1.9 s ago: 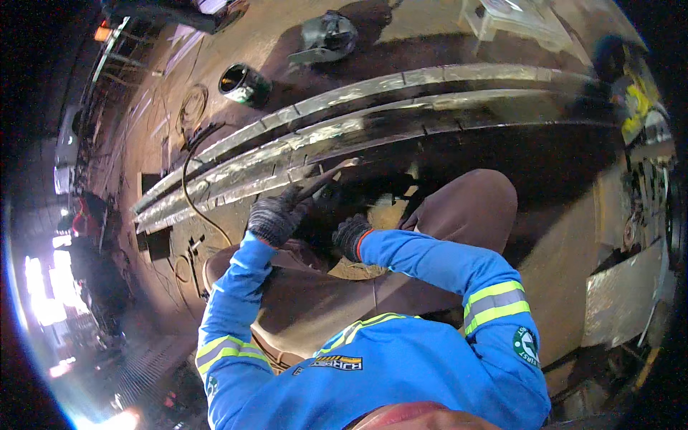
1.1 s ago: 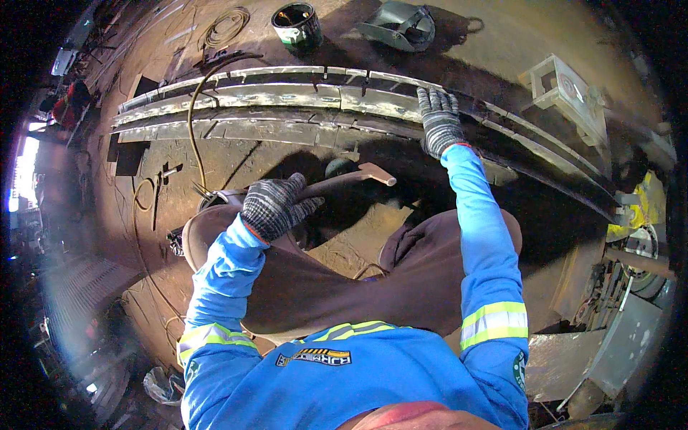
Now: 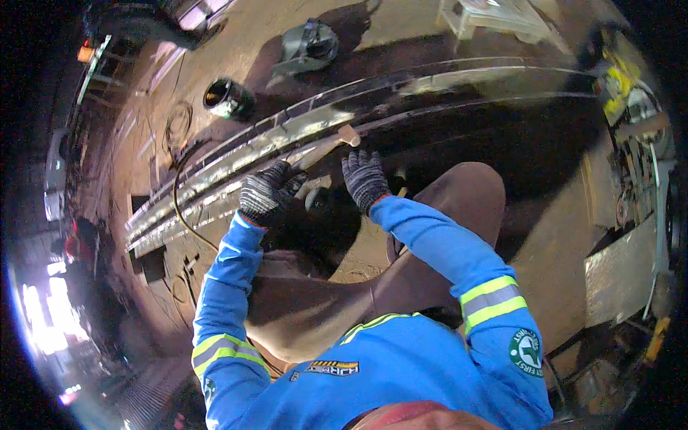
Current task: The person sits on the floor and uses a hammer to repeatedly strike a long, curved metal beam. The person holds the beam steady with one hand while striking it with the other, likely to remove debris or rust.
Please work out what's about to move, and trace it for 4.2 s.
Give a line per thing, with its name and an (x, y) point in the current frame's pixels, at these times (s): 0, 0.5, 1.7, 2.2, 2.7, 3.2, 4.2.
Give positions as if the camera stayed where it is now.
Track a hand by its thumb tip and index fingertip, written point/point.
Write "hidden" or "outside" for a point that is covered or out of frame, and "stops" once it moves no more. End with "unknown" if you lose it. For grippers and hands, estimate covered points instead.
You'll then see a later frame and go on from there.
metal hammer: (325, 147) (425, 132) (429, 122) (401, 111) (407, 118) (435, 133) (343, 133)
left hand: (302, 180)/(296, 167) (385, 154)/(379, 136) (391, 144)/(378, 129) (377, 132)/(364, 120) (382, 143)/(372, 131) (398, 149)/(390, 132) (322, 161)/(309, 154)
right hand: (353, 175)/(348, 158) (329, 180)/(331, 173) (308, 234)/(307, 221) (309, 238)/(307, 225) unknown

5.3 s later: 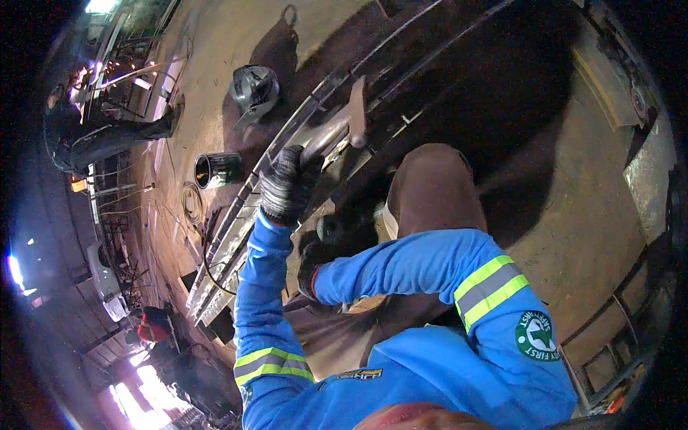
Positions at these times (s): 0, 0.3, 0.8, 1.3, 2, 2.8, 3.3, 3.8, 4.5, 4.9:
metal hammer: (335, 130) (328, 121) (319, 142) (281, 145) (328, 259) (292, 202) (306, 203) (262, 244) (255, 265) (269, 254)
long curved metal beam: (314, 140) (314, 140) (314, 140) (314, 140) (314, 140) (314, 140) (314, 140) (314, 140) (263, 211) (266, 209)
left hand: (316, 163)/(303, 156) (319, 148)/(306, 152) (313, 156)/(299, 155) (284, 173)/(272, 173) (323, 288)/(313, 285) (282, 229)/(271, 229) (290, 219)/(274, 212) (266, 268)/(258, 278) (261, 290)/(261, 299) (273, 283)/(264, 287)
right hand: (319, 289)/(318, 276) (315, 287)/(313, 275) (306, 287)/(304, 276) (311, 279)/(309, 270) (339, 305)/(337, 297) (345, 285)/(343, 277) (342, 284)/(344, 274) (302, 237)/(301, 228) (317, 181)/(289, 141) (314, 162)/(292, 147)

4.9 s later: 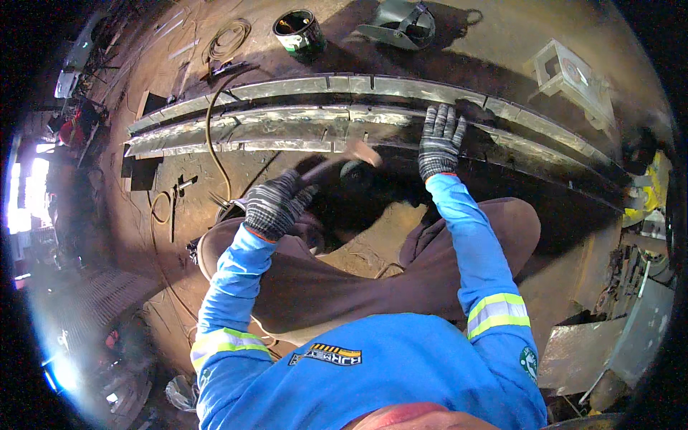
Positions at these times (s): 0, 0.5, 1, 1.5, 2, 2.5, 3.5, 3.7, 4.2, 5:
metal hammer: (338, 161) (336, 114) (362, 160) (338, 120) (365, 138) (356, 135) (362, 133) (326, 123) (294, 124) (295, 149)
long curved metal beam: (344, 116) (351, 109) (355, 107) (357, 106) (355, 107) (353, 105) (353, 107) (352, 110) (343, 118) (341, 112)
left hand: (313, 191)/(294, 186) (310, 133)/(293, 124) (334, 159)/(329, 142) (319, 133)/(300, 129) (337, 146)/(322, 135) (327, 142)/(324, 130) (328, 129)/(321, 123) (297, 126)/(290, 121) (267, 147)/(255, 148) (306, 196)/(300, 193)
right hand: (430, 131)/(432, 106) (432, 111)/(427, 89) (443, 123)/(444, 91) (440, 137)/(444, 91) (439, 142)/(443, 87) (443, 114)/(441, 90) (439, 148)/(445, 93) (439, 145)/(441, 94) (441, 143)/(442, 127) (432, 182)/(443, 150)

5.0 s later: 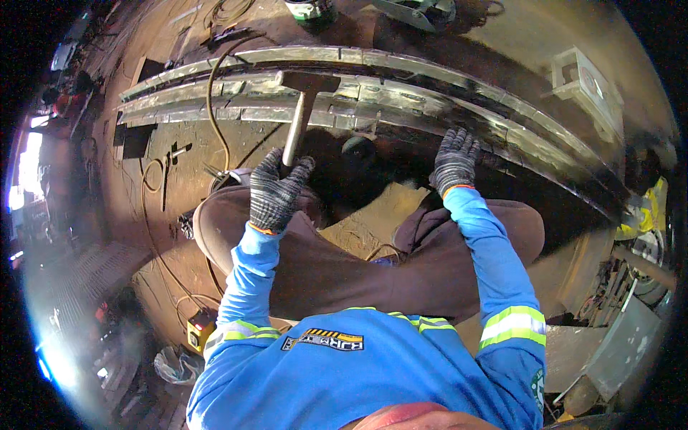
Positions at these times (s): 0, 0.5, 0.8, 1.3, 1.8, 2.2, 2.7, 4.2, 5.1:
metal hammer: (301, 113) (339, 121) (364, 101) (341, 87) (349, 89) (349, 92) (327, 78) (310, 85) (315, 95)
left hand: (309, 164)/(302, 160) (333, 175)/(330, 166) (373, 184)/(359, 157) (392, 255)/(391, 241) (392, 254)/(393, 245) (393, 256)/(393, 248) (389, 254)/(391, 246) (380, 251)/(383, 242) (377, 252)/(379, 246)
right hand: (437, 163)/(452, 132) (380, 159)/(388, 146) (354, 156)/(355, 149) (371, 104)/(371, 86) (377, 107)/(380, 90) (373, 108)/(377, 93) (356, 96)/(360, 83) (328, 92)/(337, 82) (334, 107)/(341, 92)

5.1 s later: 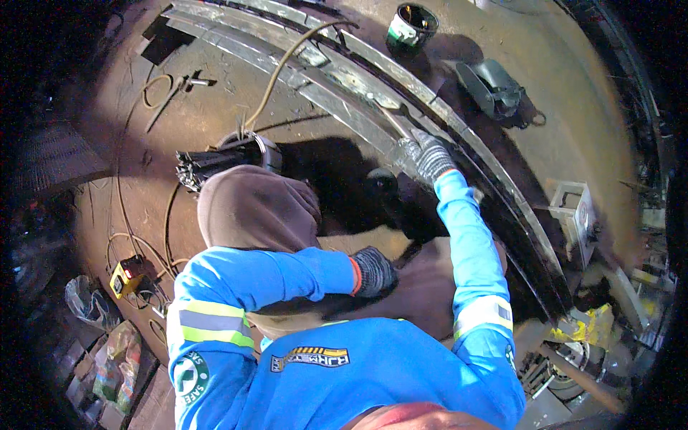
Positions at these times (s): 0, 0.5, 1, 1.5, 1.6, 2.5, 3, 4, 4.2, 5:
metal hammer: (393, 118) (349, 47) (354, 75) (351, 72) (349, 67) (395, 102) (402, 111) (459, 151) (448, 166) (447, 138)
left hand: (380, 285)/(381, 279) (390, 281)/(392, 276) (394, 287)/(395, 280) (401, 288)/(402, 280) (400, 286)/(400, 279) (393, 288)/(393, 280) (398, 289)/(393, 280) (417, 294)/(410, 284) (411, 294)/(401, 282) (393, 292)/(387, 281)
right hand: (406, 140)/(414, 129) (366, 80)/(377, 64) (368, 97)/(375, 88) (365, 91)/(371, 85) (360, 86)/(366, 81) (417, 129)/(414, 111) (423, 139)/(420, 123) (472, 190)/(475, 169) (463, 189)/(464, 168) (461, 172)/(458, 153)

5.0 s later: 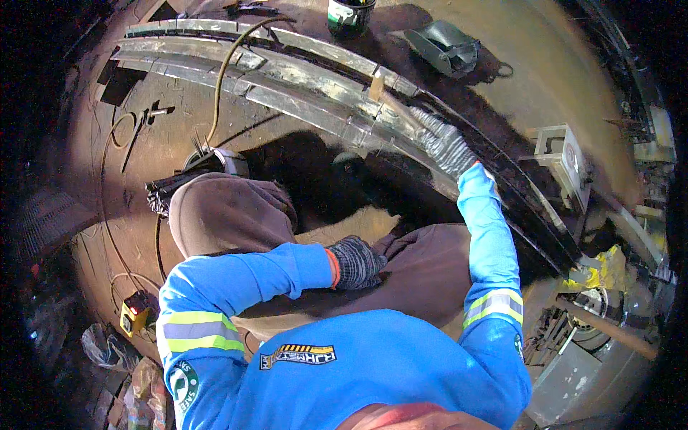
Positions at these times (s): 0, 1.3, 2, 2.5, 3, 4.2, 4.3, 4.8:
metal hammer: (393, 103) (401, 119) (372, 134) (396, 127) (371, 115) (365, 114) (393, 106) (389, 118)
left hand: (375, 273)/(367, 264) (379, 274)/(367, 264) (377, 191)/(382, 173) (367, 128)/(351, 110) (350, 120)/(330, 103) (334, 113)/(327, 108) (348, 112)/(340, 107) (347, 114)/(343, 108)
right hand: (417, 134)/(410, 115) (425, 147)/(419, 127) (361, 197)/(364, 176) (313, 238)/(307, 224) (315, 239)/(313, 226) (343, 235)/(340, 211) (344, 234)/(340, 212) (344, 234)/(337, 216)

